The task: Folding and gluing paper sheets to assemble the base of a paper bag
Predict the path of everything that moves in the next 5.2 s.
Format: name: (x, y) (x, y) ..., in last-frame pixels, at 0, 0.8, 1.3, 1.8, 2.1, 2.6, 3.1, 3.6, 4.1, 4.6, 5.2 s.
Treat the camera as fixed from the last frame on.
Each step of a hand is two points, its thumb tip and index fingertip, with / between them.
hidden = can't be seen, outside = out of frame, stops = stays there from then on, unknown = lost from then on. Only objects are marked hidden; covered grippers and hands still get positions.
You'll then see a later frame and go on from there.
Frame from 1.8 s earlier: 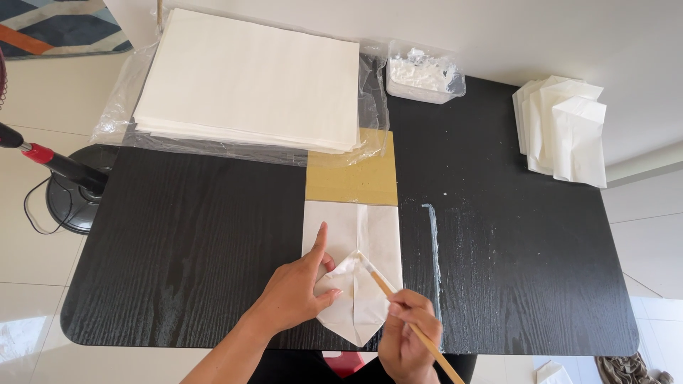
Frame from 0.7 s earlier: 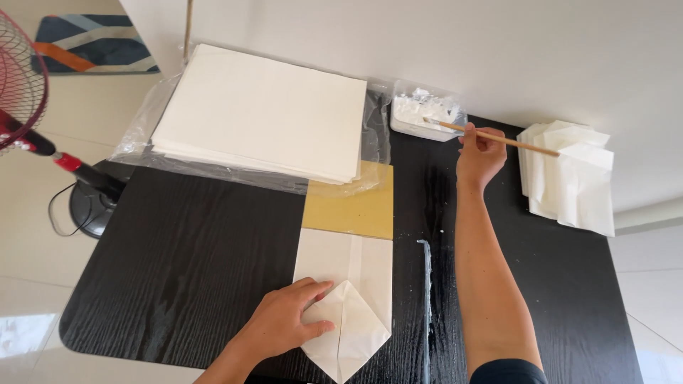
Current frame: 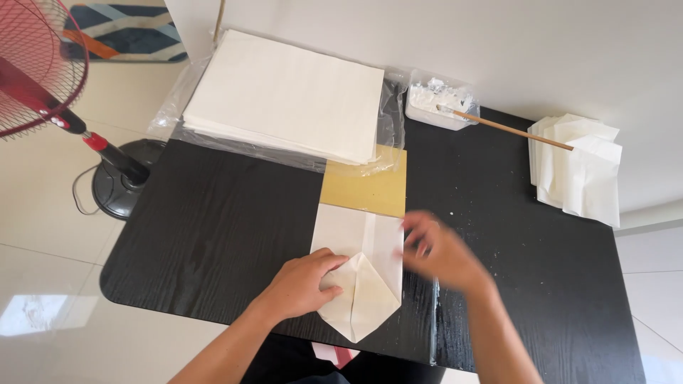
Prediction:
wooden glue brush: (505, 128) (505, 128) (505, 128) (505, 128) (505, 128) (505, 128) (505, 128) (505, 128) (505, 128) (505, 128) (509, 113)
left hand: (339, 289)/(347, 260) (333, 287)/(346, 279) (336, 362)/(356, 295) (346, 349)/(359, 303) (352, 351)/(347, 330) (363, 334)/(349, 339) (353, 317)/(355, 317) (354, 305)/(350, 268) (347, 322)/(353, 298) (349, 309)/(345, 269) (359, 295)/(339, 258)
right hand: (395, 256)/(401, 228) (372, 292)/(363, 282) (385, 312)/(358, 294) (363, 350)/(357, 302) (363, 341)/(359, 301) (364, 340)/(360, 299) (362, 329)/(360, 297) (361, 309)/(368, 276) (357, 303)/(365, 277) (357, 312)/(366, 271) (512, 114)/(503, 113)

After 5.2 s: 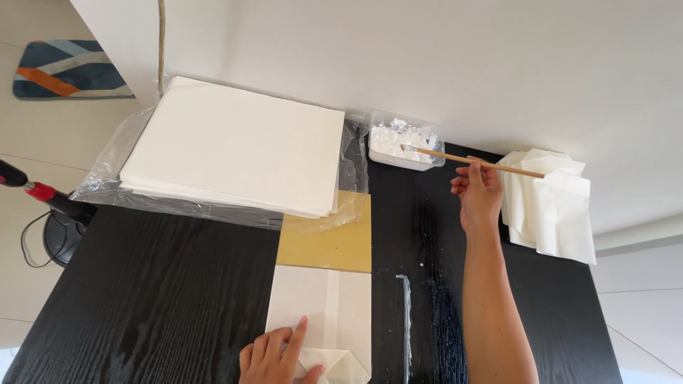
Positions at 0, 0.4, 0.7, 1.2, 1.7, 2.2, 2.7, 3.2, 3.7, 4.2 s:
wooden glue brush: (473, 161) (512, 163) (507, 183) outside outside outside outside outside outside outside
white paper bag: (320, 325) (320, 327) (321, 330) (314, 352) (315, 350) (314, 350) (313, 357) (309, 371) (316, 359) (314, 363)
left hand: (325, 362)/(303, 318) outside/(316, 382) outside/(321, 376) outside outside outside outside outside outside outside
right hand: (476, 161)/(468, 160) (520, 158)/(514, 164) (531, 176)/(519, 182) (481, 382)/(474, 364) outside outside outside outside outside outside

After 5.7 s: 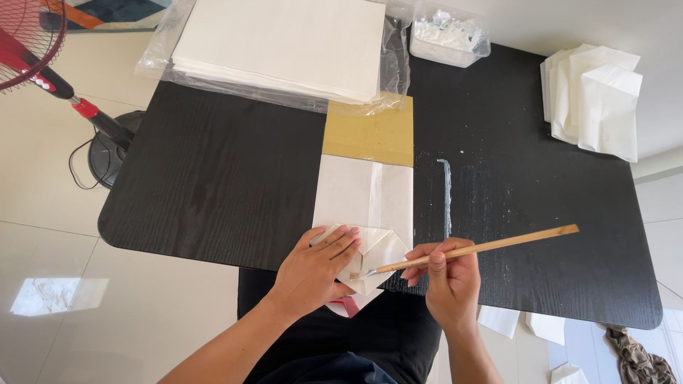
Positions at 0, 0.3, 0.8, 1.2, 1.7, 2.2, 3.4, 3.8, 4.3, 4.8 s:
wooden glue brush: (465, 251) (479, 252) (505, 255) (450, 244) (499, 254) (447, 245) (465, 254) (515, 268) (486, 257) (478, 260)
right hand: (439, 250)/(437, 254) (450, 253)/(450, 256) (470, 254)/(469, 258) (420, 245)/(421, 249) (463, 254)/(461, 259) (419, 246)/(418, 250) (438, 252)/(434, 258) (476, 262)/(473, 267) (447, 256)/(447, 260) (449, 265)/(448, 259)

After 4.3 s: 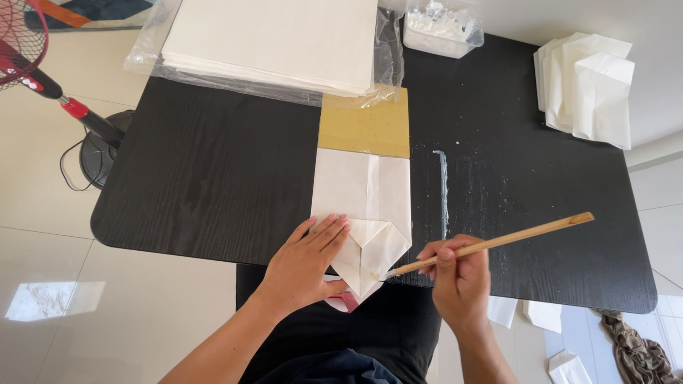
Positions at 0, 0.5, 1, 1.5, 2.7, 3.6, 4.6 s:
wooden glue brush: (482, 245) (474, 249) (484, 259) (481, 264) (492, 260) (493, 266) (483, 255)
left hand: (347, 281)/(348, 225) (348, 282)/(348, 225) (351, 278)/(349, 226) (351, 278)/(348, 226) (349, 280)/(347, 226) (363, 280)/(346, 228) (365, 281)/(347, 225)
right hand: (444, 246)/(444, 249) (446, 255)/(445, 249) (440, 264)/(442, 265) (434, 269)/(437, 269) (446, 261)/(452, 265) (447, 266)/(450, 265) (445, 259)/(450, 260)

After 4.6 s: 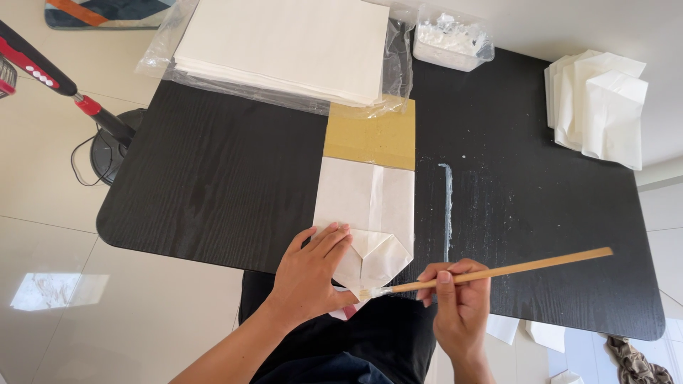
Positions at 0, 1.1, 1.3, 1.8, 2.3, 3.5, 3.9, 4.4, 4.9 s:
wooden glue brush: (486, 273) (468, 257) (493, 260) (466, 258) (513, 270) (488, 270) (486, 279) (537, 274) (562, 75)
left hand: (365, 292)/(349, 235) (352, 293)/(349, 236) (351, 296)/(349, 235) (351, 297)/(348, 236) (350, 296)/(349, 237) (356, 288)/(349, 238) (355, 289)/(348, 237) (359, 290)/(350, 237) (377, 277)/(364, 226)
right hand: (446, 275)/(451, 276) (417, 262)/(420, 265) (436, 264)/(439, 268) (408, 263)/(411, 263) (451, 272)/(455, 277) (429, 275)/(433, 280) (430, 284)/(434, 289) (473, 273)/(471, 274) (529, 62)/(519, 61)

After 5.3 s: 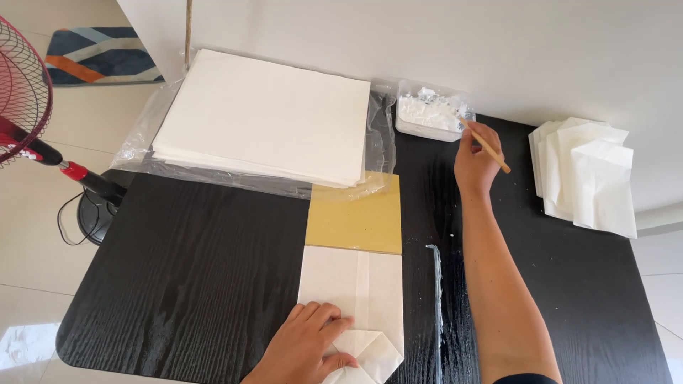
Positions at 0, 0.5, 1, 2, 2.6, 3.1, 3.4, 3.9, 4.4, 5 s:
wooden glue brush: (482, 143) (473, 150) (473, 159) stops
white paper bag: (351, 315) (351, 314) (347, 320) (348, 318) (339, 341) (331, 375) (331, 370) outside outside outside
yellow cardboard template: (353, 213) (353, 213) (353, 213) (353, 213) (349, 235) (350, 258) (353, 241) (349, 318) (349, 328) (358, 332)
left hand: (359, 360)/(350, 323) (354, 354)/(351, 320) outside/(335, 324) (344, 353)/(325, 307) outside outside outside outside outside/(343, 318) outside/(346, 334)
right hand: (469, 131)/(465, 125) (457, 186)/(476, 167) outside/(369, 332) (355, 376)/(376, 328) outside (367, 305)/(382, 273) (351, 253)/(380, 224) outside (369, 353)/(373, 330) (352, 319)/(384, 294)

